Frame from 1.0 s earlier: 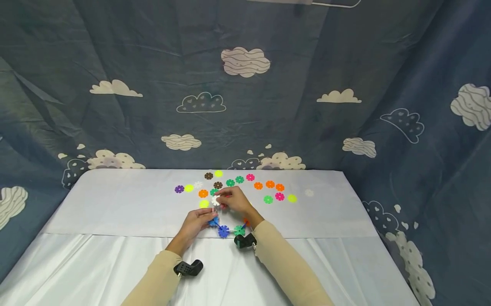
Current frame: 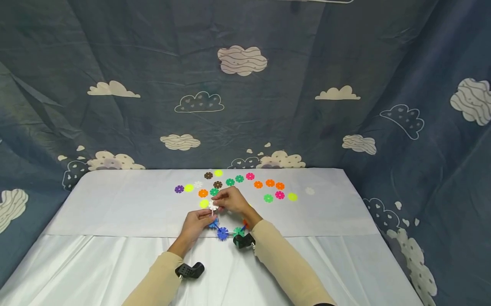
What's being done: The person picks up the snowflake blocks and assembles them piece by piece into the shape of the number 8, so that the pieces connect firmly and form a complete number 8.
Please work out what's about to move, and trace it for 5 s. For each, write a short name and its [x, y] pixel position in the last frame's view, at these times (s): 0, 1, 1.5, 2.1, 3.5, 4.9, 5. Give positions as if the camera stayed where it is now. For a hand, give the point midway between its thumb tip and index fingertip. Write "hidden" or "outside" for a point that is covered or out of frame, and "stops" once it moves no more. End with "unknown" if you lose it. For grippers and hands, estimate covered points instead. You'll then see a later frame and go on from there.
white snowflake block: [213, 205] [209, 212] [212, 211] [214, 211] [214, 214] [210, 219] [210, 220]
light green snowflake block: [268, 198] [267, 198] [266, 198] [220, 203] [216, 207] [212, 212] [212, 212]
right hand: [221, 201] [259, 191] [272, 196] [229, 201] [224, 206] [282, 193] [274, 192]

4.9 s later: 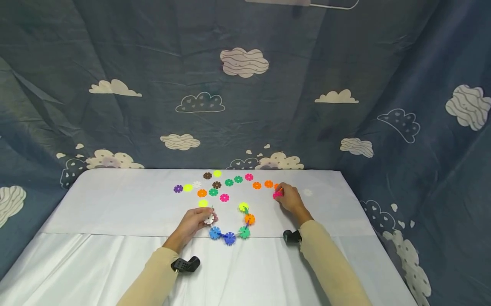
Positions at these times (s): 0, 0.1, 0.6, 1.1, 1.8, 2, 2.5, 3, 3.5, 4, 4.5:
pink snowflake block: [278, 194] [270, 195] [220, 201] [217, 203] [215, 207] [214, 210] stops
yellow snowflake block: [291, 198] [291, 198] [291, 198] [291, 198] [291, 198] [291, 198] [289, 197] [287, 196] [228, 202] [220, 205] [219, 206]
right hand: [281, 194] [273, 193] [227, 197] [222, 198] [221, 203] [220, 204] [284, 187] [291, 195] [238, 201] [228, 205] [227, 206]

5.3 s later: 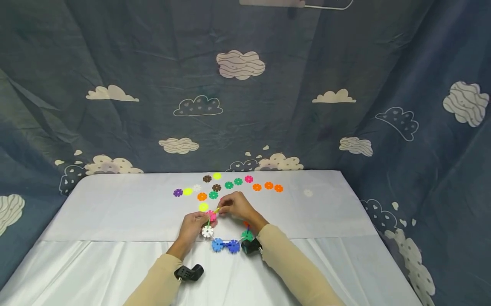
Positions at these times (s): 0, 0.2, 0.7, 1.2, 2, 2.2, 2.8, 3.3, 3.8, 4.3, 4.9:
white snowflake block: [207, 231] [207, 231] [206, 232] [205, 232] [204, 235] [204, 235] [204, 235] [203, 235] [203, 235] [203, 237] [203, 241]
light green snowflake block: [209, 224] [208, 224] [208, 224] [207, 224] [205, 227] [205, 227] [205, 226] [204, 226] [204, 226] [203, 228] [202, 234]
pink snowflake block: [212, 216] [211, 216] [211, 216] [211, 216] [210, 220] [210, 220] [209, 220] [208, 220] [208, 220] [207, 222] [204, 225]
yellow snowflake block: [217, 210] [217, 210] [216, 211] [217, 211] [214, 215] [214, 214] [213, 213] [213, 213] [212, 213] [212, 216] [209, 217]
white snowflake block: [308, 193] [308, 193] [308, 193] [308, 193] [308, 193] [308, 193] [288, 192] [225, 206] [218, 207] [216, 210] [215, 212]
right hand: [225, 209] [225, 209] [225, 210] [224, 211] [278, 188] [307, 186] [294, 189] [233, 201] [226, 203] [223, 205] [228, 201]

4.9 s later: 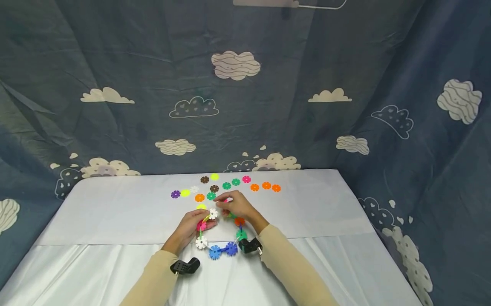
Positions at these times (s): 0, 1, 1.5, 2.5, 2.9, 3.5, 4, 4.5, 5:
orange snowflake block: [276, 188] [276, 188] [227, 206] [219, 213] stops
right hand: [226, 201] [283, 187] [237, 206] [229, 212] [228, 212] [227, 212] [224, 212] [230, 209] [235, 211]

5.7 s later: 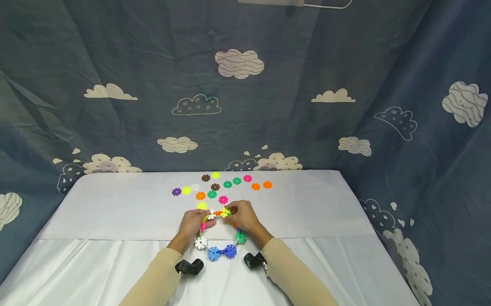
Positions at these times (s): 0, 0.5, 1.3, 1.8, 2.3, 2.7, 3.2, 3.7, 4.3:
multicolored snowflake block chain: [240, 238] [237, 247] [210, 244] [201, 244] [197, 243] [191, 238] stops
white snowflake block: [200, 243] [197, 241] [197, 207] [191, 206] [191, 202] [185, 201] [182, 195] stops
light green snowflake block: [200, 235] [200, 232] [204, 204] [198, 204] [198, 201] [192, 195] stops
pink snowflake block: [203, 226] [203, 225] [211, 201] [207, 200] [206, 198] [201, 192] stops
yellow snowflake block: [206, 218] [208, 218] [218, 203] [214, 203] [213, 202] [208, 199] stops
white snowflake block: [211, 214] [215, 215] [225, 206] [220, 207] [219, 205] [214, 204] stops
orange snowflake block: [218, 212] [222, 216] [229, 213] [223, 214] [221, 213] [215, 211] [209, 212] stops
pink snowflake block: [223, 200] [223, 200] [223, 200] [223, 200] [223, 200] [223, 200] [223, 200] [224, 199] [215, 193]
left hand: [217, 211] [221, 212] [228, 216] [224, 207] [224, 205] [219, 201] stops
right hand: [231, 212] [236, 213] [240, 218] [234, 220] [232, 220] [237, 205] [234, 198] [231, 199] [223, 187]

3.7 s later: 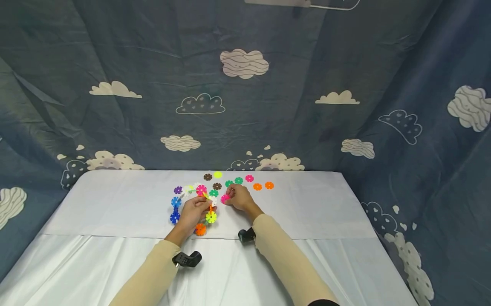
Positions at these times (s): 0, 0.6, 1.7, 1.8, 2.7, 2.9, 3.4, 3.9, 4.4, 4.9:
pink snowflake block: [226, 198] [218, 192] [212, 195] [212, 196] [211, 201] stops
right hand: [233, 198] [225, 187] [219, 191] [219, 192] [218, 197] [219, 197] [218, 197] [219, 199] [222, 196] [226, 199]

